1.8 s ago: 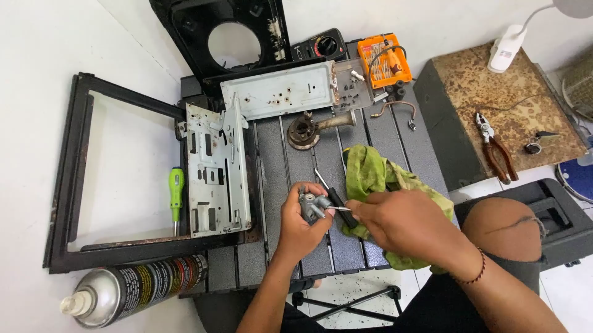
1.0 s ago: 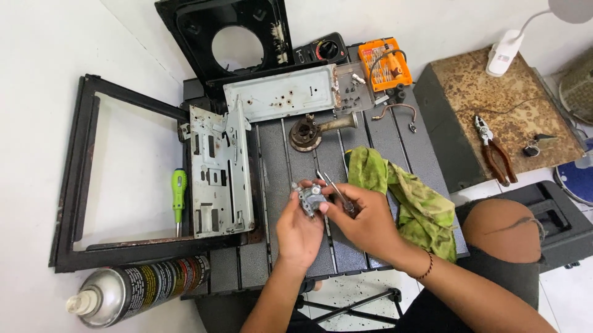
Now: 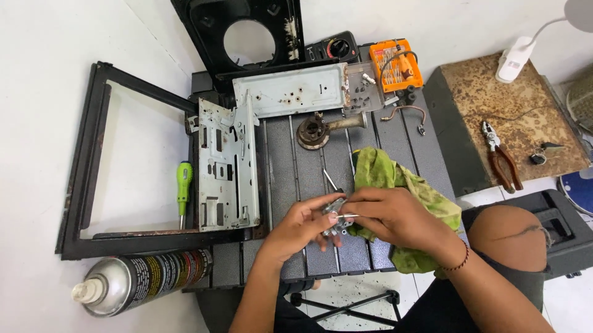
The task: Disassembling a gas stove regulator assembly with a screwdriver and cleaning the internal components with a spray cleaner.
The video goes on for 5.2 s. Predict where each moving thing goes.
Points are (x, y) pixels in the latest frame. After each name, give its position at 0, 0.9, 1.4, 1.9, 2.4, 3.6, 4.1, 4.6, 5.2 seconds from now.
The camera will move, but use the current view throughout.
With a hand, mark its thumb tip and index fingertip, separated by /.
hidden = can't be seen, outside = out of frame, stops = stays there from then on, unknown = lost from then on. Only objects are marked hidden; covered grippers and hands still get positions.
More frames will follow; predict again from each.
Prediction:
gray metal regulator body: (336, 220) (320, 192) (320, 193) (324, 195) (325, 196) (311, 188) (329, 189) (326, 197) (314, 188)
thin metal screwdriver: (353, 216) (348, 213) (349, 212) (353, 213) (355, 212) (342, 221) (364, 200) (351, 203) (345, 202)
left hand: (335, 221)/(342, 198) (329, 208)/(317, 175) (332, 213)/(314, 177) (336, 213)/(318, 176) (334, 211)/(321, 178) (324, 207)/(305, 177) (340, 214)/(326, 177) (343, 219)/(329, 187) (332, 203)/(310, 174)
right hand: (349, 215)/(337, 209) (355, 226)/(336, 202) (362, 219)/(339, 203) (367, 218)/(346, 213) (366, 217)/(353, 216) (350, 231)/(331, 222) (343, 195)/(343, 190) (346, 201)/(342, 189) (360, 215)/(343, 196)

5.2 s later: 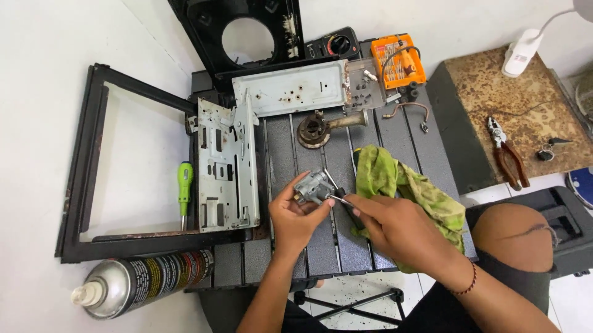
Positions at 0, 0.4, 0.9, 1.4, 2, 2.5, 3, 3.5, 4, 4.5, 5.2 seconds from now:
thin metal screwdriver: (346, 202) (343, 202) (345, 201) (353, 192) (402, 163) (402, 118) (396, 84) (374, 82) (377, 80) (368, 116) (350, 188)
tiny metal retaining piece: hidden hidden hidden hidden (381, 172) (387, 117) hidden hidden hidden hidden hidden
left hand: (333, 203)/(311, 174) (337, 205)/(313, 178) (337, 204)/(313, 181) (340, 199)/(318, 193) (325, 194)/(311, 186) (327, 197)/(317, 186) (332, 198)/(321, 187) (332, 201)/(319, 186) (331, 201)/(316, 186) (334, 200)/(322, 185) (330, 196)/(314, 184)
right hand: (361, 215)/(344, 196) (359, 212)/(344, 205) (342, 209)/(342, 201) (346, 196)/(340, 195) (379, 183)/(377, 169) (392, 133)/(393, 130) (388, 95)/(387, 98) (365, 94)/(368, 98) (380, 88)/(374, 95) (357, 156)/(352, 155) (341, 188)/(332, 182)

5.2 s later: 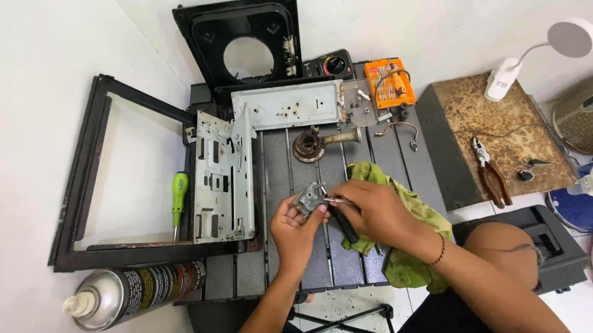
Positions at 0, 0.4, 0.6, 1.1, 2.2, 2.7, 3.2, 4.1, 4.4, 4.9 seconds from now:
thin metal screwdriver: (344, 201) (349, 186) (351, 184) (351, 181) (344, 187) (385, 161) (390, 169) (400, 185) stops
small brass valve pin with spring: (327, 197) (328, 193) (328, 194) (330, 191) (322, 204) (312, 198) (303, 196) (301, 198) (295, 196) (285, 194)
yellow and black spray cleaner can: (141, 290) (141, 290) (141, 290) (141, 290) (141, 290) (141, 290) (141, 290) (136, 312) (217, 295) (457, 169)
left hand: (324, 208)/(308, 196) (319, 206)/(304, 192) (315, 209)/(304, 190) (325, 210)/(302, 194) (321, 213)/(320, 206) (313, 210)/(312, 198) (303, 204)/(304, 193) (295, 205)/(306, 202) (301, 206)/(310, 201) (280, 205)/(289, 198)
right hand: (335, 200)/(327, 195) (336, 189)/(336, 193) (337, 193)/(333, 197) (340, 190)/(335, 190) (328, 203)/(323, 199) (400, 169)/(390, 160) (320, 211)/(315, 191) outside/(100, 301) outside/(232, 244) (551, 147)/(517, 136)

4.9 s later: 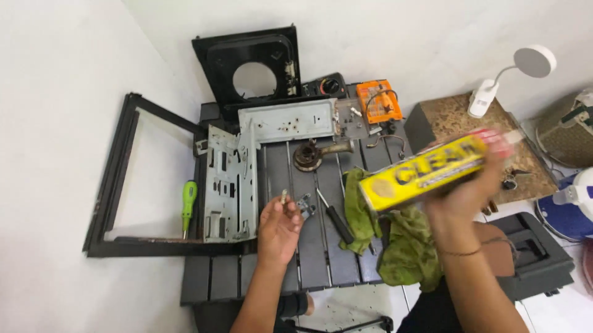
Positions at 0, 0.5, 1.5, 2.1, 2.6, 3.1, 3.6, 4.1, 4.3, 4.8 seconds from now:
small brass valve pin with spring: (284, 196) (279, 199) (275, 207) (314, 208) (327, 208) (312, 205) (311, 203) (315, 206) stops
yellow and black spray cleaner can: (431, 171) (404, 232) (382, 236) (378, 248) (429, 206) (353, 260) (357, 257) (361, 261) stops
left hand: (279, 206)/(287, 200) (274, 205)/(281, 201) (272, 213)/(278, 211) (314, 217)/(314, 209) (327, 217)/(325, 208) (309, 211)/(310, 204) (310, 213)/(307, 202) (313, 213)/(309, 204) (317, 214)/(312, 205) (317, 215)/(313, 207)
right hand: (495, 147)/(472, 141) (407, 187)/(391, 181) (384, 213)/(373, 183) (382, 217)/(364, 193) (461, 191)/(442, 172) (342, 238)/(348, 196) (344, 235)/(349, 189) (330, 247)/(335, 201) (329, 246)/(334, 203) (327, 247)/(330, 206)

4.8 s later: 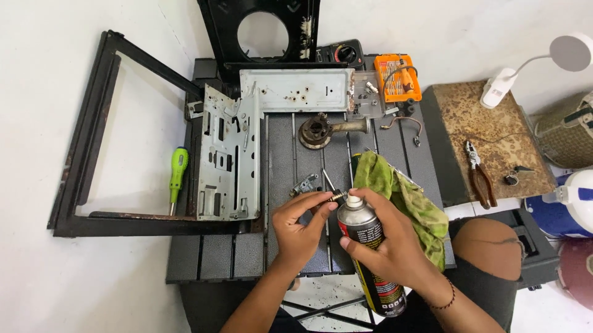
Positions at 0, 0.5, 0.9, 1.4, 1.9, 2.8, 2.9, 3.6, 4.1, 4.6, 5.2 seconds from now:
left hand: (334, 203)/(331, 193) (334, 203)/(331, 193) (333, 201)/(330, 194) (333, 202)/(330, 192) (328, 199)/(329, 195) (328, 199)/(328, 195) (327, 198)/(327, 195) (326, 194)/(329, 199) (327, 195)/(330, 200) (327, 196)/(329, 201) (332, 202)/(330, 194)

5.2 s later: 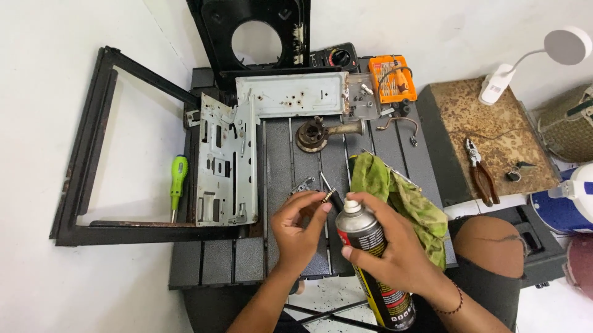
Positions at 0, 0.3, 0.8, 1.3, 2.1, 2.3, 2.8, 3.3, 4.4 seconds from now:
yellow and black spray cleaner can: (374, 266) (374, 266) (374, 265) (375, 262) (375, 265) (376, 265) (403, 250) (409, 243) (363, 257)
left hand: (328, 205)/(326, 196) (327, 206)/(327, 196) (325, 201)/(321, 183) (335, 208)/(328, 188) (332, 207)/(324, 186) (333, 208)/(324, 185) (331, 204)/(320, 185) stops
right hand: (344, 247)/(349, 198) (339, 250)/(342, 200) (342, 246)/(347, 198) (341, 243)/(345, 195) (338, 245)/(340, 199) (340, 245)/(341, 198) (413, 214)/(423, 175) (419, 217)/(449, 175) (342, 247)/(349, 192)

